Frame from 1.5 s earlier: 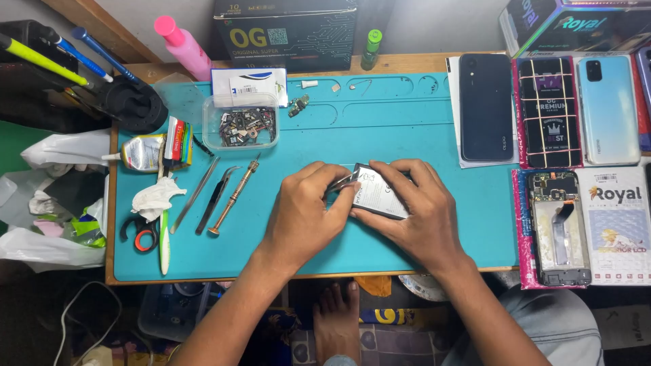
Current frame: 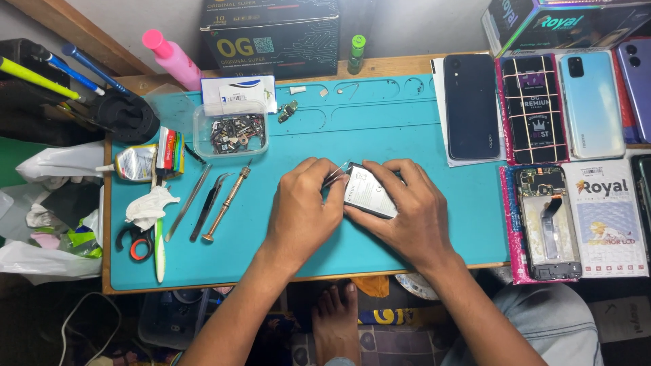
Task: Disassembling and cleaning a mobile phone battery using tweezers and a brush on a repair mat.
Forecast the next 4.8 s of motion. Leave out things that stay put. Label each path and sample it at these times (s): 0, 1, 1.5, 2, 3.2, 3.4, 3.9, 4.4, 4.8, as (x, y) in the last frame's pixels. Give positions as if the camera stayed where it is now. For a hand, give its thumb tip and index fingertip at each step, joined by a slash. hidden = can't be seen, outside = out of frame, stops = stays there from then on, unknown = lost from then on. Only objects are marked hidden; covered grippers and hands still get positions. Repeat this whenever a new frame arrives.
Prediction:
left hand: (339, 178)/(341, 182) (341, 176)/(342, 175) (343, 167)/(345, 175) (341, 170)/(345, 173) (346, 163)/(357, 172) (353, 163)/(360, 173) (356, 172)/(357, 175) (357, 171)/(361, 173) (352, 166)/(356, 173)

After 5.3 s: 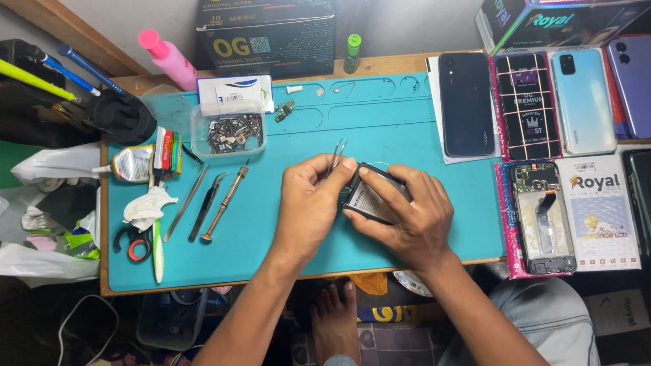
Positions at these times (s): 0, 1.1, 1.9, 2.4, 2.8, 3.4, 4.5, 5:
curved-tip metal tweezers: (333, 166) (324, 179) (320, 174) (324, 176) (324, 174) (326, 175) (324, 177) (321, 177)
left hand: (354, 162)/(360, 173) (351, 183)/(348, 174) (340, 193)/(340, 166) (339, 189)/(340, 163) (354, 186)/(348, 180) stops
right hand: (350, 203)/(364, 169) (351, 205)/(375, 164) (345, 218)/(359, 175) (344, 217)/(361, 172) (349, 213)/(369, 169) (349, 213)/(370, 169) (348, 217)/(368, 170) (351, 218)/(371, 171)

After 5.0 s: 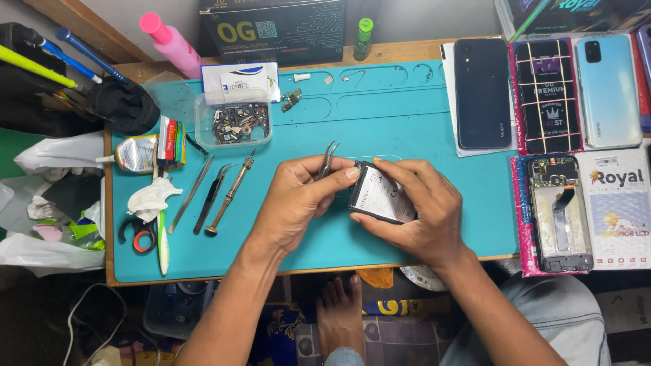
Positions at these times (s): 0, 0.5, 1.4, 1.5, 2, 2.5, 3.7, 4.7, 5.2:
curved-tip metal tweezers: (325, 168) (319, 199) (317, 203) (318, 203) (317, 203) (317, 202) (316, 202) (316, 205) (309, 192)
left hand: (356, 176)/(355, 168) (340, 184)/(339, 183) (342, 185)/(341, 190) (343, 187)/(341, 194) (341, 186)/(340, 190) (340, 185)/(340, 191) (340, 186)/(341, 191) (342, 189)/(342, 192) (337, 186)/(335, 183)
right hand: (356, 211)/(378, 162) (360, 195)/(384, 150) (358, 197)/(381, 153) (358, 197)/(380, 153) (357, 199)/(378, 153) (356, 198)/(379, 152) (354, 200)/(375, 155) (360, 204)/(372, 163) (355, 206)/(374, 159)

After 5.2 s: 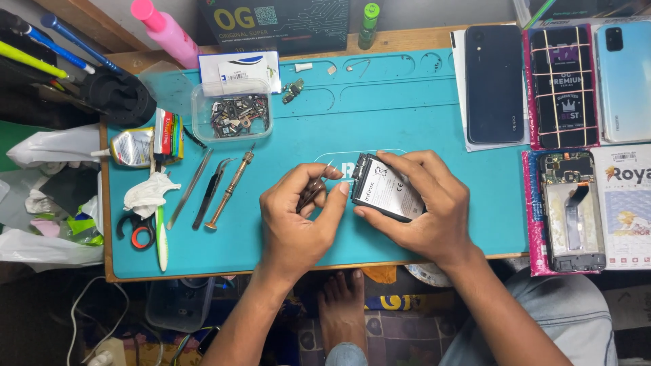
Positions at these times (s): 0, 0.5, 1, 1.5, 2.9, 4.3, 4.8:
curved-tip metal tweezers: (311, 189) (342, 189) (351, 190) (349, 189) (329, 178) (343, 185) (345, 184)

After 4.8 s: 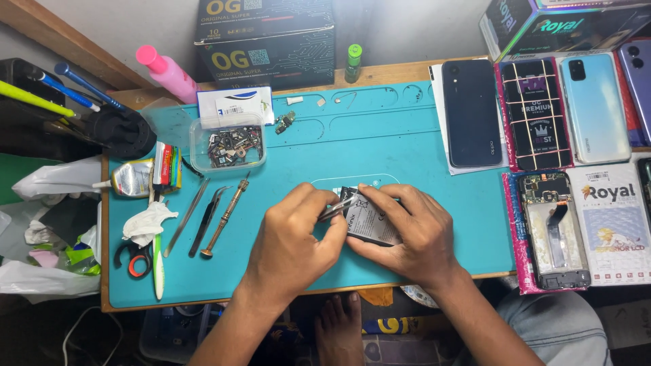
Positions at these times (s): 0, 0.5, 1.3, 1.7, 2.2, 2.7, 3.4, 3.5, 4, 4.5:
curved-tip metal tweezers: (334, 209) (341, 215) (340, 212) (326, 207) (336, 204) (344, 207) (315, 197) (315, 198) (347, 205) (310, 187)
left hand: (334, 211)/(338, 204) (339, 211)/(335, 208) (336, 212)/(335, 207) (337, 205)/(333, 209) (334, 208)/(338, 198) (341, 209)/(336, 202) (326, 201)/(331, 207) (330, 201)/(333, 202) (342, 204)/(337, 202) (333, 196)/(336, 196)

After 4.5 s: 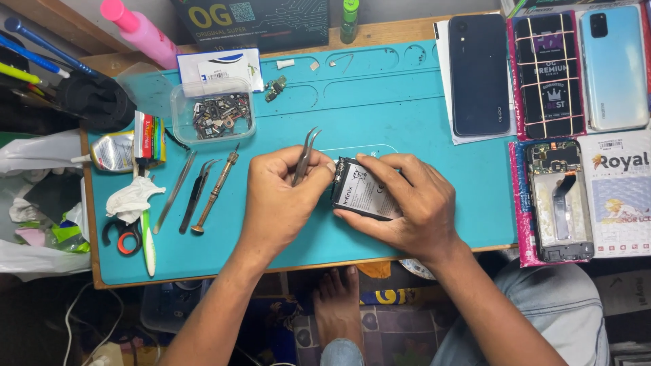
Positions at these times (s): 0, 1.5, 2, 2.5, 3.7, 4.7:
curved-tip metal tweezers: (303, 160) (316, 183) (316, 182) (316, 181) (328, 168) (331, 168)

